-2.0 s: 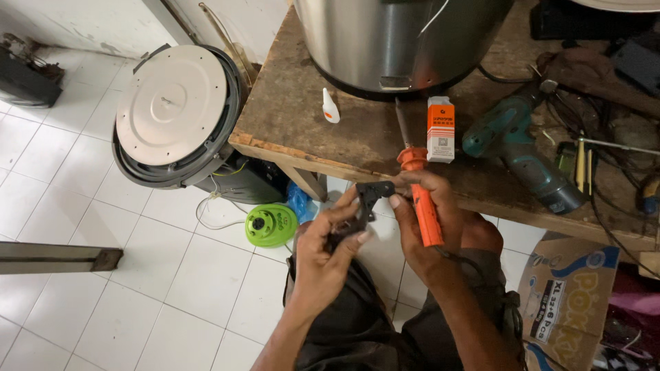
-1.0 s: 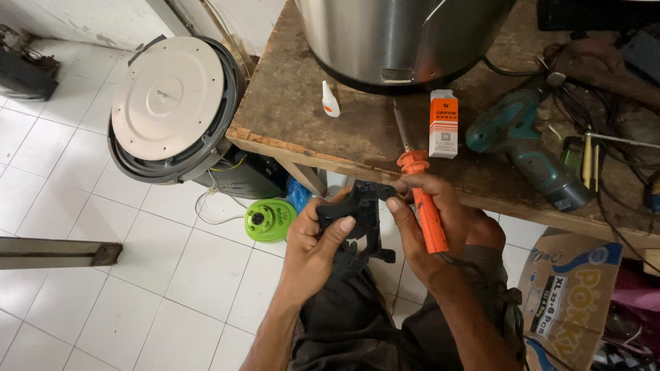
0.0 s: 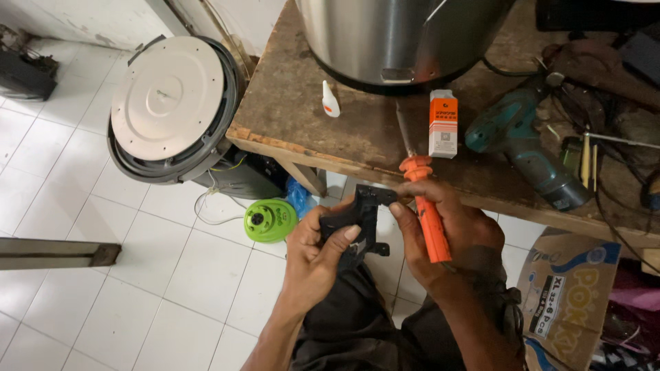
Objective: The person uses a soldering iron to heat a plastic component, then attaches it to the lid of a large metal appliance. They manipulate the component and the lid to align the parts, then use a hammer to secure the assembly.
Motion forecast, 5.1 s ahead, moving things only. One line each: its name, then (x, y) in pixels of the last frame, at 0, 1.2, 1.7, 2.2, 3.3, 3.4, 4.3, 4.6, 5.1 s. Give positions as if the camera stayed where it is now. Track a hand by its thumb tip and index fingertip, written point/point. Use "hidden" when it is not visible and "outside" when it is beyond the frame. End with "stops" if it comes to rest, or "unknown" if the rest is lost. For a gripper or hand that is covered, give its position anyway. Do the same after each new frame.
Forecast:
orange soldering iron: (421, 185) outside hidden hidden hidden hidden hidden hidden hidden
black plastic hinge cover: (360, 221) hidden (376, 245) (370, 301) outside outside outside outside outside
right hand: (395, 206)/(408, 186) outside (474, 200)/(469, 180) (440, 276)/(408, 212) outside outside outside outside outside

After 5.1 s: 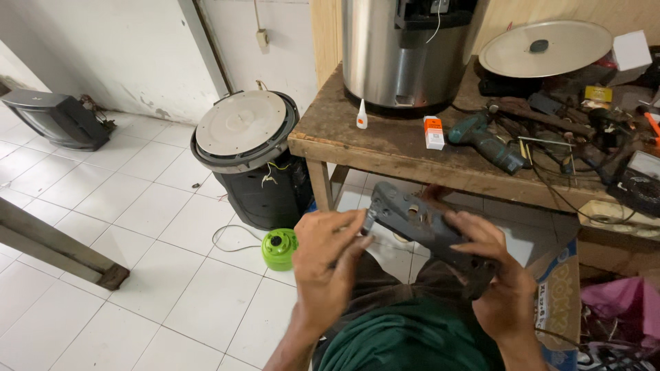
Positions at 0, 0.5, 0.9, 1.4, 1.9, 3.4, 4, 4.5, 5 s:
black plastic hinge cover: (431, 231) (430, 222) (416, 232) (426, 216) (393, 231) (407, 211) (405, 209) (414, 215) (413, 219)
left hand: (368, 237)/(367, 216) (375, 237)/(371, 223) (357, 225)/(353, 212) (397, 247)/(394, 215) (379, 233)/(387, 230) (352, 218)/(380, 233) (352, 216)/(382, 227) (358, 219)/(386, 235) (359, 221)/(387, 234)
right hand: (445, 264)/(454, 248) (451, 255)/(454, 242) (451, 262)/(444, 238) (445, 260)/(438, 237) (428, 280)/(453, 232) (463, 240)/(457, 227) (470, 238)/(452, 221) (465, 237)/(454, 228) (463, 239)/(451, 232)

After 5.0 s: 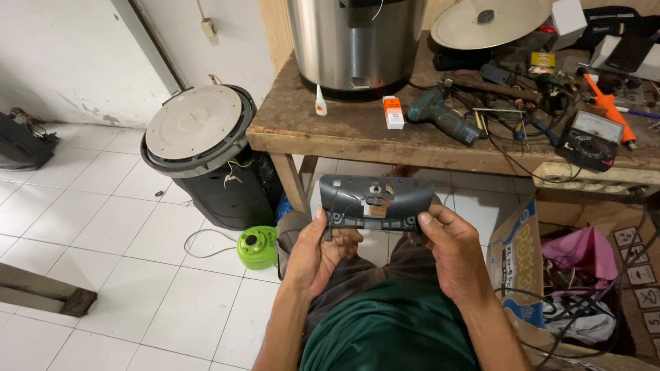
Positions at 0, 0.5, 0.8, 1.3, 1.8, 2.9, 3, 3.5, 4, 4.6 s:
black plastic hinge cover: (374, 201) (375, 202) (376, 200) (377, 199) (372, 161) (387, 14) (386, 6) outside outside outside
left hand: (320, 211)/(351, 220) (321, 211)/(350, 221) (321, 210)/(350, 220) (321, 208)/(352, 220) (320, 166)/(346, 173) (346, 31)/(353, 33) (350, 25)/(346, 22) outside outside outside
right hand: (424, 215)/(412, 210) (426, 216)/(414, 210) (424, 215)/(413, 209) (425, 213)/(415, 209) (399, 162)/(403, 155) (424, 1)/(424, 0) outside outside outside outside

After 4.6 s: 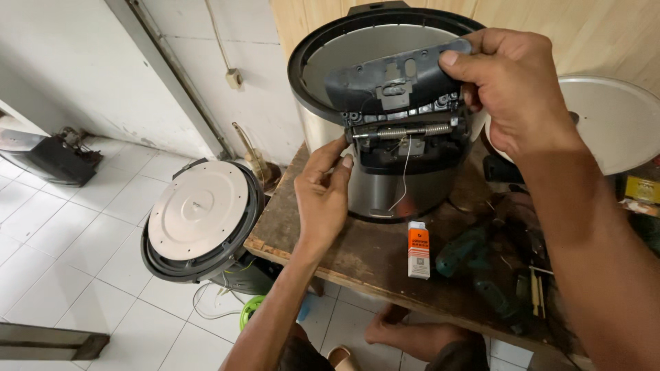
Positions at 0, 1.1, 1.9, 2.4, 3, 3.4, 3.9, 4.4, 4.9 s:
black plastic hinge cover: (397, 86) (404, 125) (410, 104) (408, 91) (403, 90) (405, 92) stops
left hand: (347, 159)/(349, 138) (345, 157)/(342, 140) (354, 152)/(351, 135) (359, 144)/(353, 145) (360, 144)/(355, 145) (359, 146)/(356, 145) (356, 157)/(351, 139) stops
right hand: (444, 57)/(452, 58) (461, 124)/(460, 116) (465, 92)/(465, 94) (465, 128)/(479, 98) (449, 136)/(462, 126) (451, 137)/(469, 125) (453, 139)/(470, 122) (447, 137)/(466, 127) (453, 134)/(462, 130)

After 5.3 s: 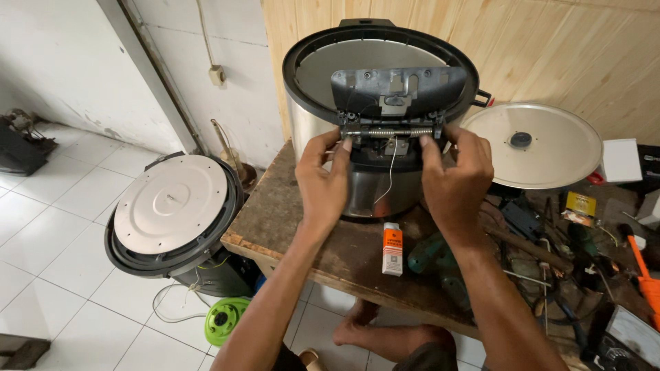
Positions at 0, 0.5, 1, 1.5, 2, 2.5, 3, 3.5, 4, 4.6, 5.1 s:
black plastic hinge cover: (396, 95) (393, 128) (405, 146) (406, 136) (408, 135) (405, 139) (405, 129) (405, 123) (406, 131) (406, 128) (407, 135)
left hand: (346, 141)/(341, 130) (340, 140)/(341, 123) (348, 142)/(348, 131) (348, 147)/(352, 132) (348, 148)/(350, 134) (348, 144)/(350, 136) (346, 144)/(347, 136) (346, 139)/(347, 137) (354, 144)/(353, 144) stops
right hand: (426, 139)/(444, 127) (428, 123)/(436, 110) (434, 132)/(445, 119) (434, 138)/(444, 118) (436, 139)/(453, 112) (437, 134)/(446, 124) (437, 134)/(449, 117) (442, 135)/(447, 120) (442, 136)/(445, 122) (441, 137)/(444, 120) (441, 143)/(452, 115)

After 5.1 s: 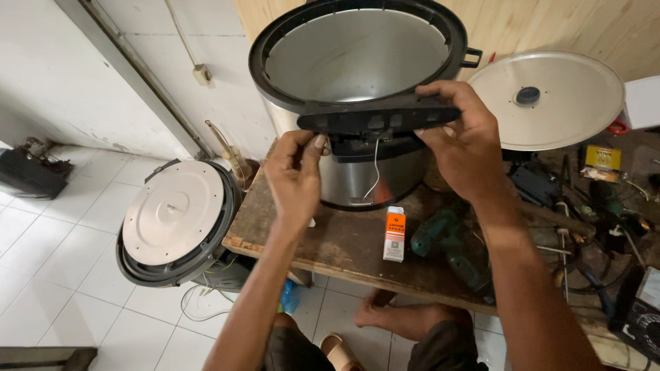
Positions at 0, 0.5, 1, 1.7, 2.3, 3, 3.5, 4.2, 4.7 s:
black plastic hinge cover: (377, 117) (373, 101) (369, 76) (367, 79) (369, 83) (371, 93) (374, 91) (389, 92) (377, 92)
left hand: (320, 137)/(322, 137) (317, 118)/(311, 134) (317, 110)/(317, 124) (318, 117)/(322, 124) (316, 119)/(317, 127) (315, 121)/(317, 125) (322, 141)/(314, 115) (324, 155)/(312, 132) (326, 135)/(314, 115)
right hand: (416, 121)/(423, 87) (414, 110)/(405, 86) (416, 92)/(416, 96) (426, 123)/(430, 97) (407, 124)/(425, 93) (411, 129)/(428, 101) (420, 125)/(439, 93) (427, 127)/(437, 103) (414, 120)/(433, 102)

